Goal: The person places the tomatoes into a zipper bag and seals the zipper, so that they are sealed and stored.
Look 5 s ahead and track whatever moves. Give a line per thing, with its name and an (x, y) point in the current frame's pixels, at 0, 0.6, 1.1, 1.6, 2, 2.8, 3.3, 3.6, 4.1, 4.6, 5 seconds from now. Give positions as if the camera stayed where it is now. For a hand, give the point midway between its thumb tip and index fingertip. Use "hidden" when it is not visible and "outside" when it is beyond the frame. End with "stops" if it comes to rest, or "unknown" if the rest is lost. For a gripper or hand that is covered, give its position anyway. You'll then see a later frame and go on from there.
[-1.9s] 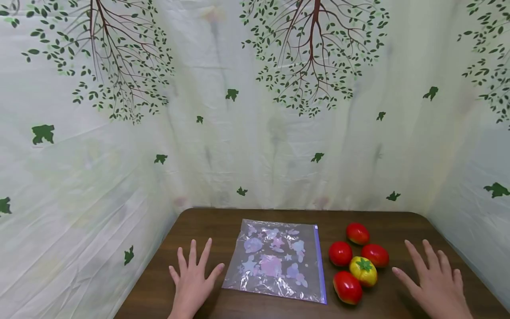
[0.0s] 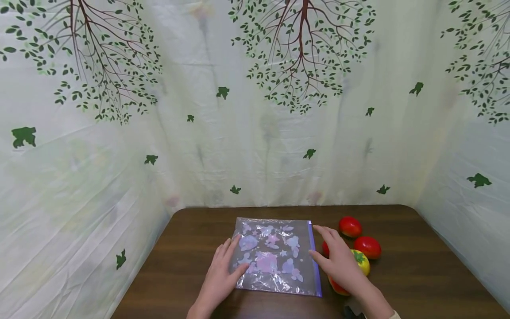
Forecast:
clear printed zipper bag: (272, 255) (272, 255) (271, 255) (270, 256) (269, 255) (269, 257) (269, 252) (269, 250) (268, 243) (271, 248) (272, 247)
left hand: (237, 250) (233, 254) (229, 253) (224, 255) (222, 259) (219, 260) (216, 258) (214, 257) (213, 256) (216, 258) (217, 251)
right hand: (303, 239) (289, 240) (292, 242) (294, 242) (297, 246) (297, 245) (300, 239) (302, 237) (303, 229) (301, 227) (301, 223)

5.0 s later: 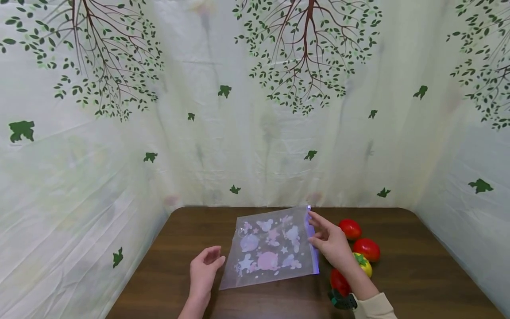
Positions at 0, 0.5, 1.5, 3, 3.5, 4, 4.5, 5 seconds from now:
clear printed zipper bag: (272, 248) (275, 247) (262, 253) (261, 249) (257, 247) stops
left hand: (216, 251) (251, 224) (286, 223) (280, 227) (273, 224) stops
right hand: (301, 224) (304, 221) (296, 224) (315, 218) (321, 223) (320, 234) (320, 240) (320, 242)

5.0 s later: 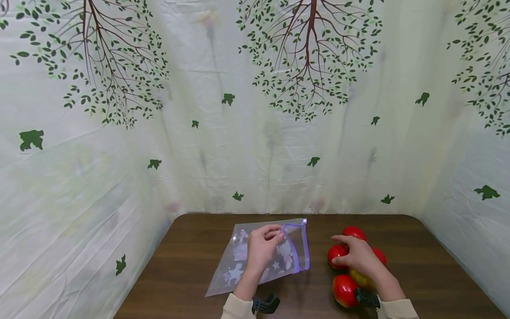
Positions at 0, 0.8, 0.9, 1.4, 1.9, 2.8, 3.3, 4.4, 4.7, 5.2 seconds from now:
round red tomato: (338, 257) (338, 256) (338, 256) (338, 253) (337, 249) (331, 244) (327, 243) (311, 244) (308, 245) (308, 249)
right hand: (324, 249) (323, 254) (323, 254) (323, 250) (323, 246) (317, 241) (312, 238) (299, 237) (297, 238) (297, 243)

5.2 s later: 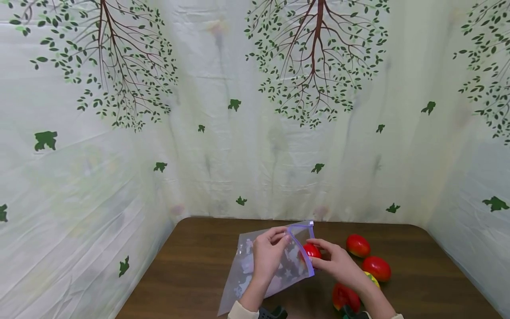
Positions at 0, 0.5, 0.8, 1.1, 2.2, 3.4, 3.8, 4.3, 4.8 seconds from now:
round red tomato: (311, 254) (312, 257) (314, 257) (314, 257) (242, 275) stops
right hand: (300, 248) (301, 253) (302, 252) (302, 253) (304, 252) (319, 261) (324, 271) (325, 280) (321, 285)

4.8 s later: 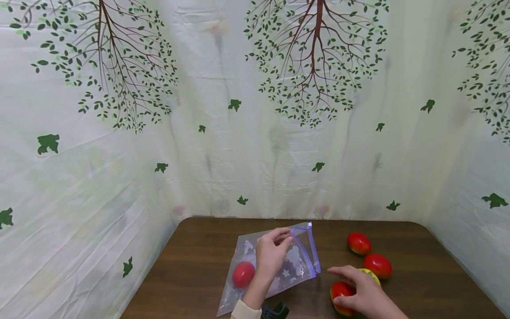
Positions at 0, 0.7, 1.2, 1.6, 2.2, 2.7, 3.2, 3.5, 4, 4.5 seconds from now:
red tomato with yellowish end: (343, 298) (339, 300) (338, 300) (338, 301) (337, 300) (338, 299) (339, 295) (340, 292) (339, 282) (337, 269)
right hand: (322, 283) (321, 293) (320, 295) (319, 296) (319, 295) (319, 294) (320, 289) (320, 286) (320, 274) (318, 262)

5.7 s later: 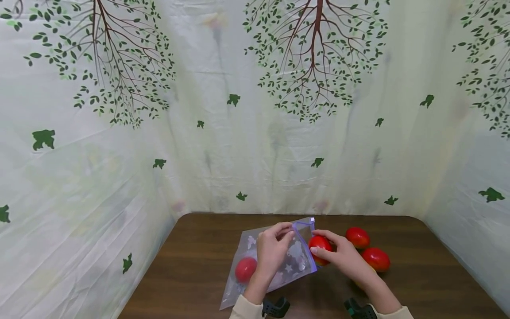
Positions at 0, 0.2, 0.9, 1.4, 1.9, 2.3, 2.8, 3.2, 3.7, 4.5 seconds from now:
red tomato with yellowish end: (320, 250) (319, 250) (316, 254) (314, 256) (314, 257) (314, 257) (312, 257) (288, 268) (258, 266) (258, 266)

